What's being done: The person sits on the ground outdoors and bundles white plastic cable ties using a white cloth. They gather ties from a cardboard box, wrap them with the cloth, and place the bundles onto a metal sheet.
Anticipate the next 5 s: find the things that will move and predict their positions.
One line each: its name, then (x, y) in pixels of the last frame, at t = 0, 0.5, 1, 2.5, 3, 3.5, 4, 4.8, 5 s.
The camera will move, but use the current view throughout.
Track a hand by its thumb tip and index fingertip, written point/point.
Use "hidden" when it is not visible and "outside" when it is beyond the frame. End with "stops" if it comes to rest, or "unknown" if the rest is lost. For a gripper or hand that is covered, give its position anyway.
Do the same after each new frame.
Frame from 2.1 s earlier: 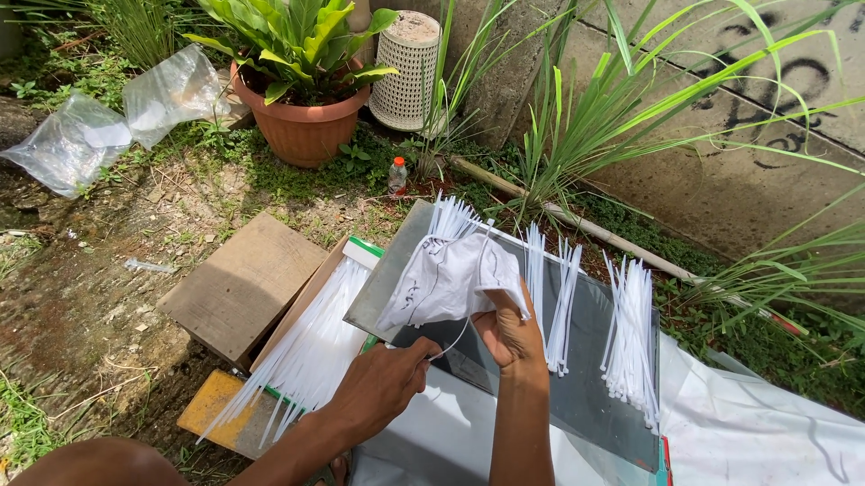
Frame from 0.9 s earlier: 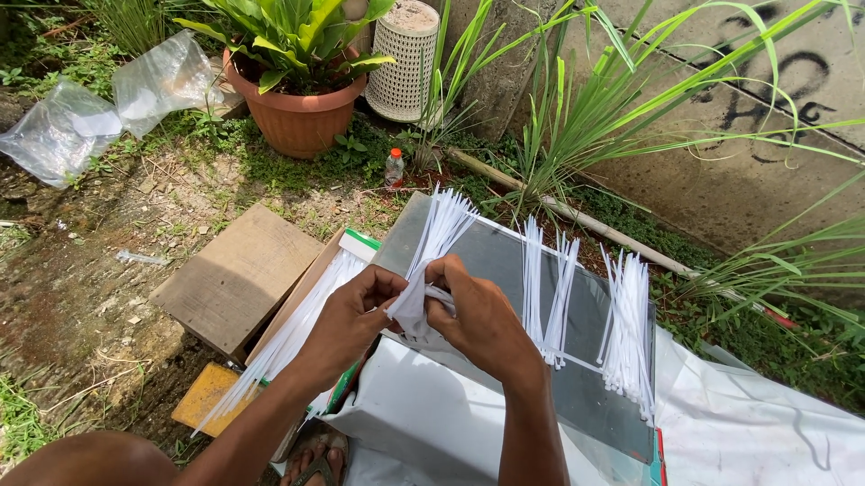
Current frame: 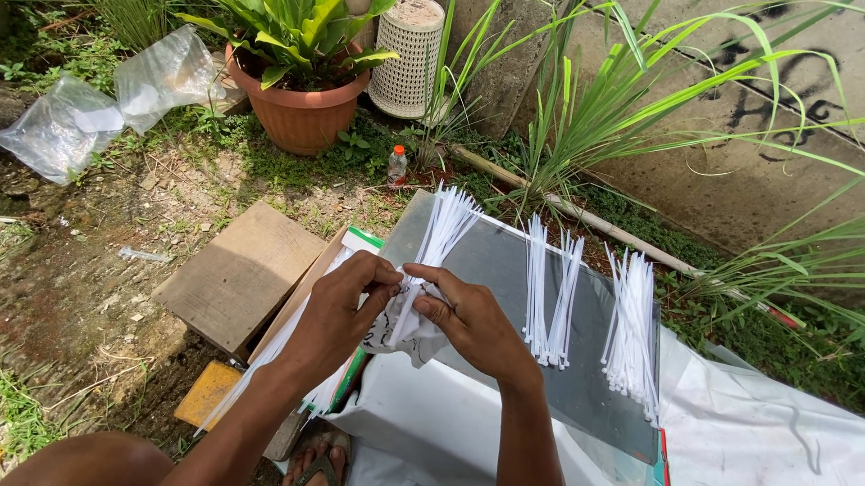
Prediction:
white cloth with black markings: (409, 324) (407, 336) (398, 323) (462, 259) (410, 284) (571, 245) (392, 284) (450, 272) (550, 249)
single white cable tie: (403, 313) (401, 322) (472, 389) (478, 162) (527, 194) (479, 247) (463, 211) (516, 219) (530, 260)
left hand: (388, 287)/(397, 285) (392, 301)/(393, 302) (387, 300)/(390, 299) (364, 259)/(356, 259) (413, 311)/(405, 312) (366, 299)/(362, 298) (385, 294)/(383, 299) (417, 334)/(408, 339) (410, 335)/(402, 339)
right hand: (417, 303)/(406, 275) (410, 303)/(406, 302) (401, 306)/(400, 298) (505, 256)/(483, 237) (437, 269)/(427, 272) (624, 237)/(607, 211) (391, 290)/(382, 294) (477, 256)/(480, 255) (588, 238)/(595, 228)

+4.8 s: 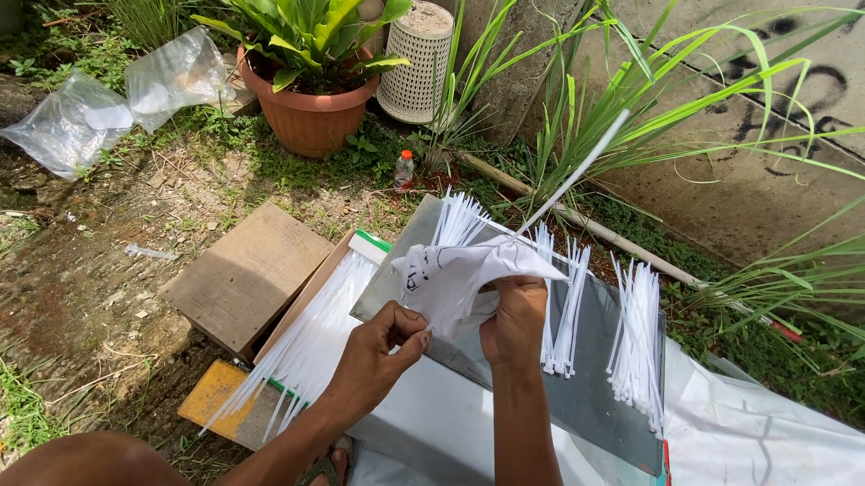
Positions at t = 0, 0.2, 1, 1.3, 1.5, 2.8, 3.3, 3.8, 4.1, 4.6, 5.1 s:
white cloth with black markings: (459, 277) (560, 256) (411, 295) (402, 295) (411, 294) (468, 325) (474, 321) (469, 328) stops
single white cable tie: (527, 225) (540, 267) (376, 173) (378, 201) (443, 183) hidden hidden hidden hidden hidden hidden
left hand: (426, 337)/(417, 343) (418, 339)/(410, 343) (393, 315)/(392, 316) (388, 310)/(390, 314) (396, 313)/(391, 320) (408, 289)/(404, 294) (418, 296)/(410, 296) (403, 296)/(399, 291) (419, 288)/(419, 271) (362, 278)/(368, 265) (323, 352)/(319, 341)
right hand: (487, 261)/(490, 261) (598, 247)/(606, 236) (398, 291)/(387, 293) (393, 308)/(391, 301) (399, 304)/(401, 311) (456, 334)/(463, 341) (461, 328)/(465, 293) (463, 327)/(462, 295) (449, 277)/(456, 256) (466, 288)/(468, 260) (454, 307)/(472, 285)

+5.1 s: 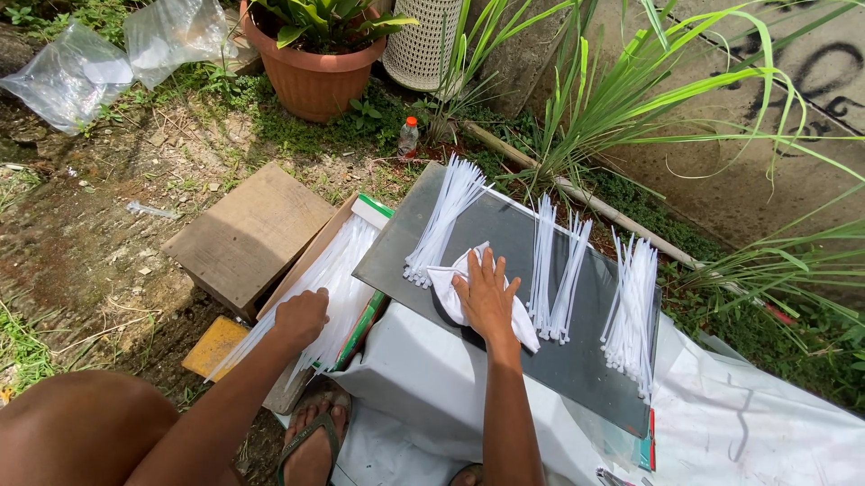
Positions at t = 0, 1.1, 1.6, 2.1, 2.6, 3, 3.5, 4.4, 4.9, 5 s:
white cloth with black markings: (464, 290) (466, 297) (508, 246) (503, 244) (463, 257) (425, 285) (440, 302) (466, 292) (514, 281) (537, 286)
single white cable tie: hidden (391, 235) (473, 277) (452, 296) (486, 363) (507, 356) (537, 345) (436, 269) (469, 244) (451, 226)
left hand: (324, 316)/(319, 305) (358, 295)/(356, 295) (422, 338)/(411, 342) (418, 340)/(415, 337) (428, 318)/(421, 314) (397, 258)/(403, 250) (416, 267)/(421, 264) (390, 258)/(391, 253) (331, 213)/(330, 204) (298, 189)/(293, 181)
right hand: (454, 274)/(472, 255) (482, 285)/(481, 283) (562, 246)/(552, 226) (516, 238)/(504, 218) (488, 239)/(476, 234) (428, 266)/(421, 256) (435, 275)/(428, 272) (467, 278)/(460, 278) (518, 264)/(517, 264) (544, 260)/(539, 263)

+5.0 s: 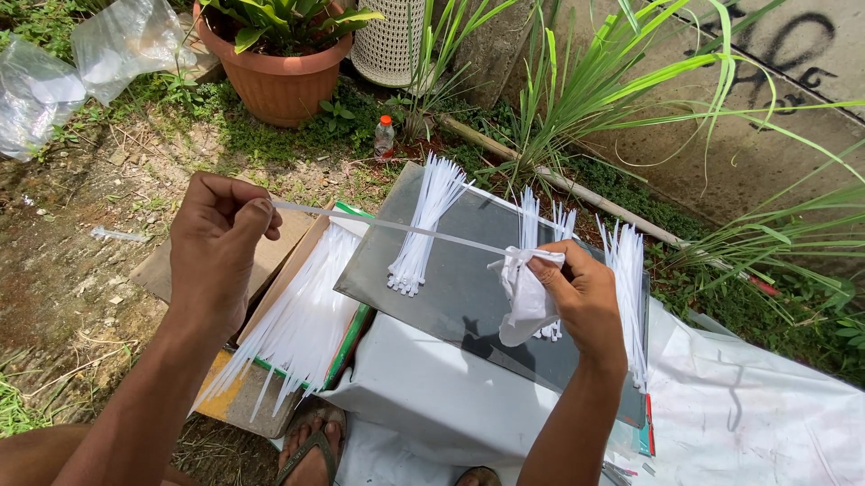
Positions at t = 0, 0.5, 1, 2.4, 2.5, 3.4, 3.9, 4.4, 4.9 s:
white cloth with black markings: (526, 293) (391, 271) (375, 273) (587, 232) (524, 247) (422, 269) (597, 249) (479, 250) (472, 281)
single white cable tie: (432, 234) (442, 192) (474, 177) (454, 180) (439, 169) (437, 161) (540, 280) (407, 207) (431, 226)
left hand: (265, 207)/(258, 198) (387, 288)/(381, 280) (389, 308)/(386, 295) (383, 311)/(381, 313) (396, 298)/(394, 298) (407, 306)/(403, 304) (414, 334)/(408, 336) (377, 280)/(376, 279) (380, 269)/(380, 266)
right hand: (532, 261)/(527, 263) (427, 262)/(401, 254) (388, 278)/(388, 279) (622, 232)/(614, 214) (570, 245)/(546, 229) (415, 274)/(413, 260) (657, 239)/(656, 223) (481, 271)/(480, 253) (430, 323)/(437, 276)

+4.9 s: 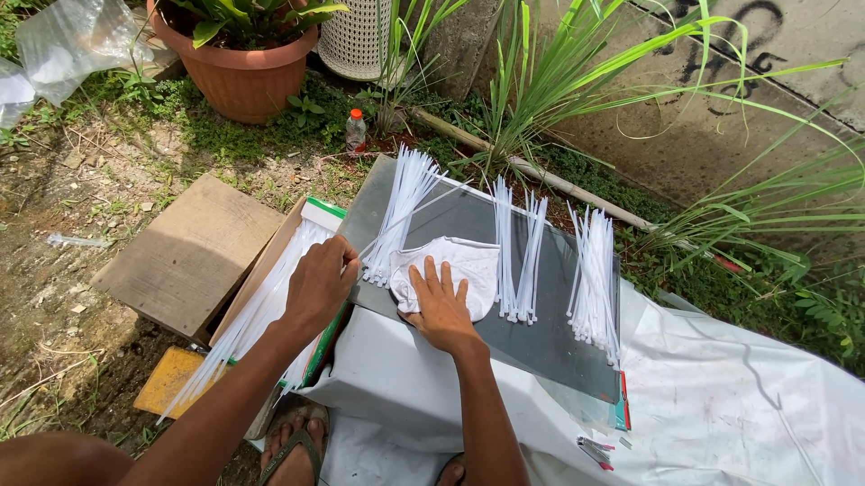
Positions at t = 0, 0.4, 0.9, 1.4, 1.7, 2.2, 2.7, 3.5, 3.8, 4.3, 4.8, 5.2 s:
white cloth with black markings: (447, 271) (450, 278) (450, 278) (450, 278) (450, 278) (450, 278) (450, 278) (458, 285) (435, 298) (422, 359) stops
bundle of white cable ties: (397, 216) (397, 216) (397, 216) (397, 216) (407, 210) (405, 214) (410, 215) (413, 197) (402, 206) (435, 244) (423, 228) (429, 224)
left hand: (353, 263)/(352, 260) (351, 269)/(350, 269) (356, 281)/(352, 270) (379, 268)/(379, 246) (405, 253)/(380, 225) (386, 250)/(379, 231) (376, 241)/(373, 236) (390, 234)/(393, 233) (395, 233)/(397, 234) (419, 275)/(421, 281) (404, 260)/(407, 265) (411, 262)/(412, 266)
right hand: (407, 315)/(412, 268) (401, 288)/(411, 277) (395, 305)/(412, 270) (410, 329)/(416, 290) (424, 307)/(426, 302) (432, 310)/(437, 308) (433, 313)/(438, 310) (428, 314)/(432, 301) (435, 304)/(430, 296) (425, 267)/(421, 271) (454, 247)/(449, 244) (428, 246)/(426, 263)

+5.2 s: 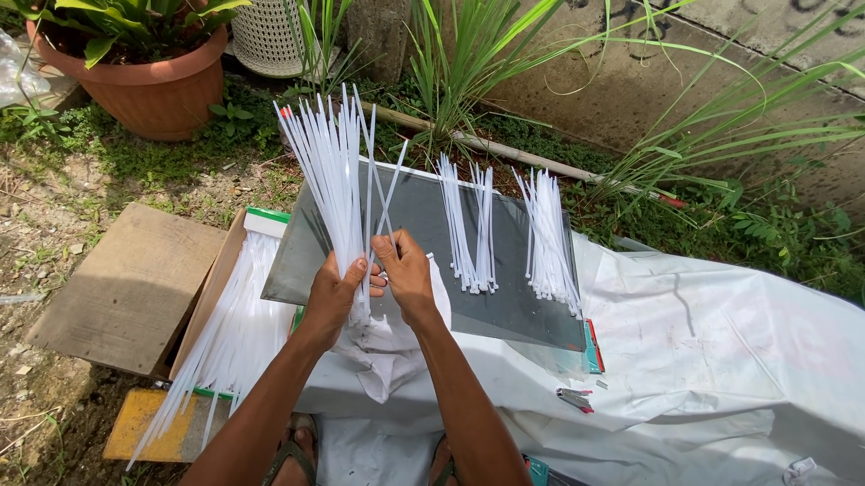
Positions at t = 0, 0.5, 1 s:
bundle of white cable ties: (343, 213) (323, 211) (353, 209)
small bunch of white cable ties: (385, 216) (416, 224) (395, 195)
right hand: (376, 235)/(378, 253) (414, 223)/(409, 223) (376, 235)/(375, 242)

